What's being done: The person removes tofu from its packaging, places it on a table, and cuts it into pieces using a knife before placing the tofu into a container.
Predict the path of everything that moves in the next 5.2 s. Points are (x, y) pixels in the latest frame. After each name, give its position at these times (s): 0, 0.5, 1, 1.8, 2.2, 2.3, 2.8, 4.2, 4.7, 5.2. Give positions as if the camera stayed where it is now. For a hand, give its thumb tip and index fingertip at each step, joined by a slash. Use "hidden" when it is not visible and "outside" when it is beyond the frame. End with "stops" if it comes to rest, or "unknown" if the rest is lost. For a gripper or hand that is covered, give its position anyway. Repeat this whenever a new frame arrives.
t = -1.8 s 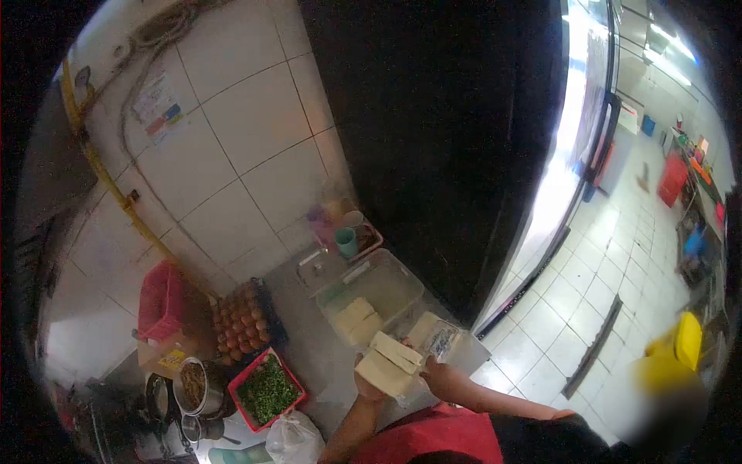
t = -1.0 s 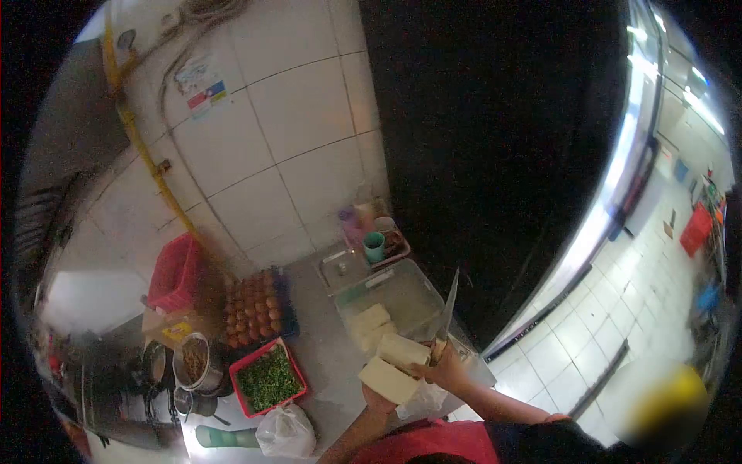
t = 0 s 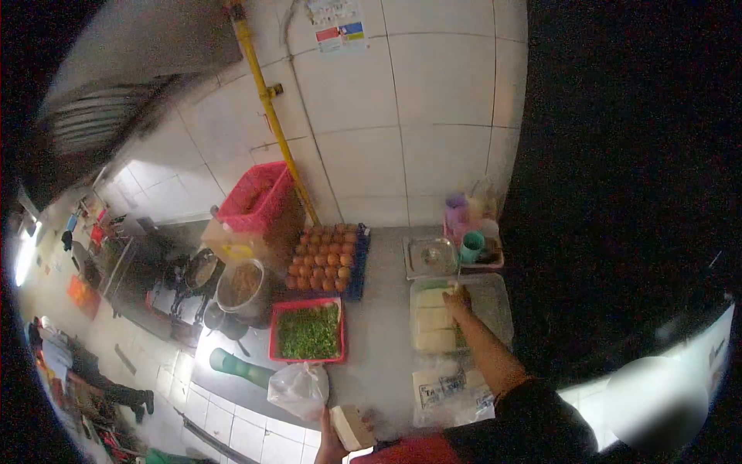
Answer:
kitchen knife: (458, 276) (460, 295) (421, 391) (443, 409) (454, 410) (446, 411) (514, 428) (473, 398) (460, 393) (442, 345)
half block of tofu: (351, 427) (381, 401) (411, 374) (437, 393) (442, 391) (444, 394) (480, 325) (483, 333) stops
clear printed tofu wrapper: (442, 390) (442, 390) (442, 390) (442, 390) (442, 390) (442, 390) (442, 390) (435, 366) (371, 361) (365, 374)
left hand: (318, 405)/(356, 405) (369, 384)/(387, 385) (395, 360)/(407, 354) (427, 376)/(440, 369) (430, 371)/(457, 371) (435, 369)/(465, 374) (500, 319)/(488, 303) (417, 366)/(419, 361) (360, 369)/(359, 368) (356, 381)/(358, 379)
right hand: (440, 290)/(458, 280) (452, 319)/(457, 309) (437, 413)/(440, 416) (446, 421)/(456, 415) (448, 432)/(470, 408) (449, 431)/(474, 407) (509, 451)/(534, 431) (467, 422)/(477, 414) (464, 413)/(469, 405) (442, 360)/(449, 353)

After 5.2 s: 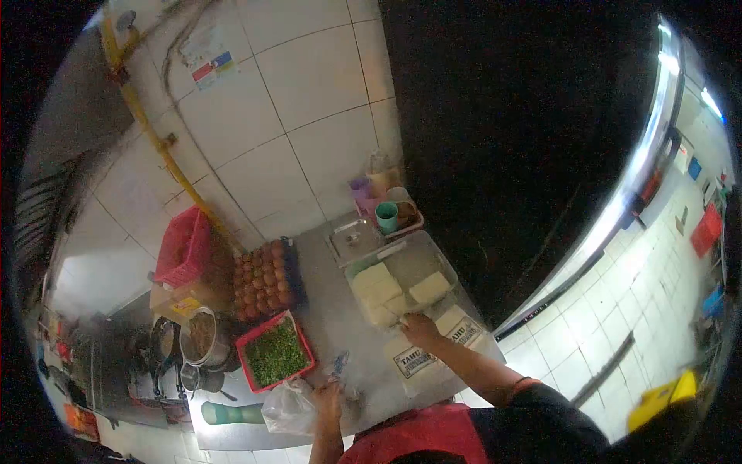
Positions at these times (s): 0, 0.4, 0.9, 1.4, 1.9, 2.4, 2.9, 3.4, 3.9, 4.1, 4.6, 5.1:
kitchen knife: (394, 312) (409, 302) (453, 282) (446, 298) (436, 285) (453, 298) (453, 313) (456, 316) (448, 318) (457, 326) (441, 330) (437, 325)
clear printed tofu wrapper: (339, 368) (366, 354) hidden hidden hidden hidden hidden hidden hidden hidden hidden (356, 340)
white tofu block: (414, 358) (414, 358) (431, 325) (437, 332) (436, 334) (416, 343) (406, 344) (407, 351) (405, 353) (405, 353) (405, 355) (414, 363)
clear printed tofu wrapper: (415, 361) (415, 361) (433, 335) (436, 338) (433, 341) (412, 329) stops
left hand: (335, 378)/(335, 376) (362, 367)/(359, 362) (411, 327)/(406, 318) (421, 320)/(420, 315) (423, 317)/(425, 313) (393, 328)/(392, 324) (378, 338)/(380, 329) (385, 335)/(384, 336) (383, 335)/(384, 336) (381, 334)/(384, 335) (390, 350)/(392, 334) (411, 374)/(420, 354)
right hand: (400, 325)/(404, 317) (419, 334)/(425, 325) (443, 310)/(451, 312) (448, 324)/(451, 317) (430, 322)/(444, 314) (437, 337)/(451, 333) (427, 344)/(431, 342) (428, 345)/(434, 349) stops

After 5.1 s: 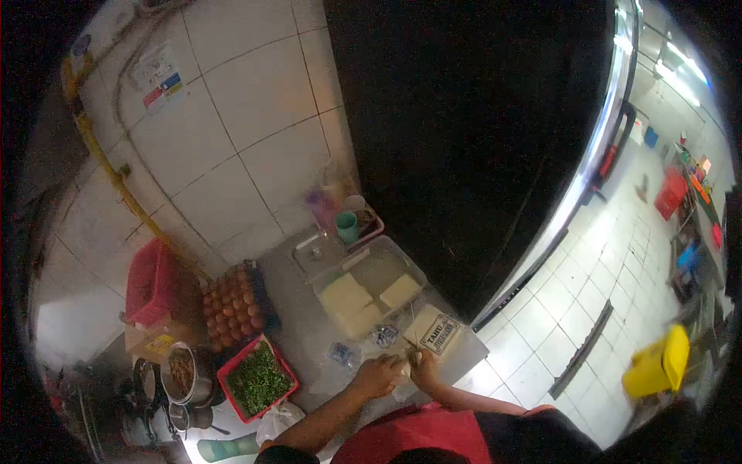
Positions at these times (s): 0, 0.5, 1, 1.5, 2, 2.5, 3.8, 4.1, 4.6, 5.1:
kitchen knife: (414, 327) (402, 326) (385, 294) (388, 228) (423, 272) (414, 338) (411, 348) (408, 343) (400, 345) (420, 309)
white tofu block: (398, 368) (379, 345) (373, 356) (357, 306) (347, 288) (365, 296) (389, 340) (391, 341) (381, 347) (389, 354)
clear printed tofu wrapper: (385, 336) (387, 334) (367, 352) (382, 316) (387, 324) (398, 369) stops
left hand: (397, 379)/(402, 358) (385, 352)/(376, 327) (352, 342)/(370, 336) (352, 299)/(358, 283) (330, 285)/(346, 277) (324, 294)/(352, 276) (380, 338)/(391, 324) (382, 342)/(391, 327) (372, 346)/(386, 331) (374, 351)/(388, 336)
right hand: (412, 352)/(416, 348) (399, 349)/(405, 342) (382, 324)/(378, 322) (372, 272)/(376, 273) (402, 313)/(403, 316) (415, 345)/(421, 343) (427, 356)/(423, 345) (423, 354)/(420, 349) (413, 357)/(415, 350) (416, 343)/(423, 327)

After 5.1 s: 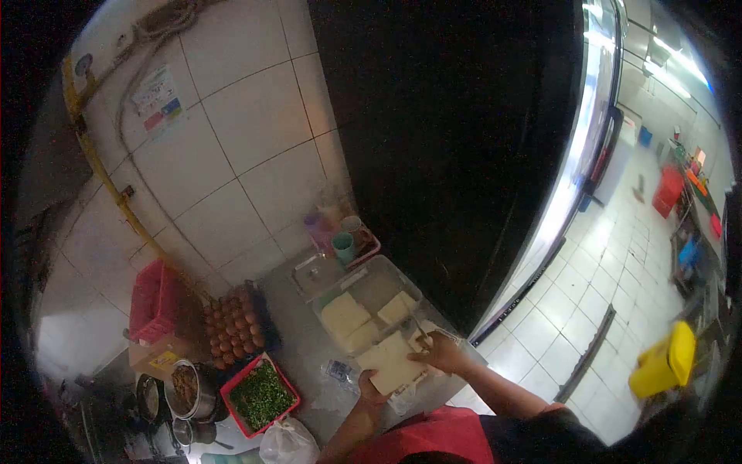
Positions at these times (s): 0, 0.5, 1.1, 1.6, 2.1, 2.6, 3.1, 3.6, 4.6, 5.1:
kitchen knife: (414, 325) (396, 317) (409, 362) (411, 365) (408, 368) (403, 368) (409, 358) (375, 295) (356, 296) (361, 367)
white tofu block: (386, 369) (385, 375) (387, 370) (389, 369) (387, 374) (386, 377) (392, 381) (374, 389) (361, 405) (350, 381)
half block of tofu: (400, 349) (401, 346) (402, 354) (405, 353) (402, 358) (402, 359) (404, 365) (380, 330) (380, 302) (386, 300)
left hand: (371, 366)/(385, 351) (379, 377)/(394, 362) (381, 372)/(395, 349) (383, 372)/(398, 347) (377, 376)/(393, 356) (374, 380)/(395, 346) (379, 384)/(392, 360) (374, 384)/(379, 371) (346, 397)/(358, 392) (337, 376)/(339, 368)
right hand: (411, 357)/(418, 341) (405, 357)/(418, 340) (425, 374)/(427, 378) (427, 377)/(432, 387) (421, 377)/(426, 383) (420, 380)/(424, 386) (408, 386)/(422, 365) (392, 331)/(391, 314) (376, 295)/(377, 290) (385, 374)/(396, 380)

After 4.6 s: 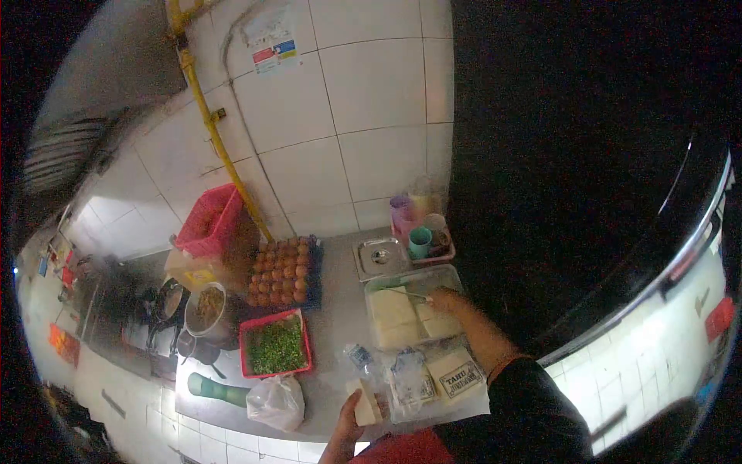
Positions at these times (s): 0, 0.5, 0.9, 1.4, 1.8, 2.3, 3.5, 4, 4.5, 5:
kitchen knife: (410, 295) (384, 370) (394, 388) (402, 393) (421, 388) (424, 381) (500, 401) (491, 385) (440, 322) (483, 332)
white tofu block: (364, 403) (367, 375) (383, 370) (396, 374) (407, 378) (422, 374) (435, 300) (428, 293) stops
packaged tofu block: (414, 390) (414, 390) (414, 390) (414, 390) (414, 390) (414, 390) (414, 390) (414, 390) (419, 386) (438, 377)
left hand: (355, 389)/(369, 387) (357, 366)/(362, 358) (376, 362)/(379, 352) (391, 369)/(396, 353) (400, 369)/(409, 357) (410, 356)/(433, 354) (440, 314)/(440, 281) (437, 339)/(432, 314) (411, 384)/(408, 365) (414, 373)/(407, 355)
right hand: (430, 302)/(433, 297) (403, 388)/(409, 396) (408, 402)/(409, 405) (414, 403)/(414, 407) (419, 402)/(435, 390) (433, 404)/(447, 380) (487, 433)/(503, 420) (477, 405)/(486, 405) (450, 346)/(457, 343) (464, 360)/(466, 362)

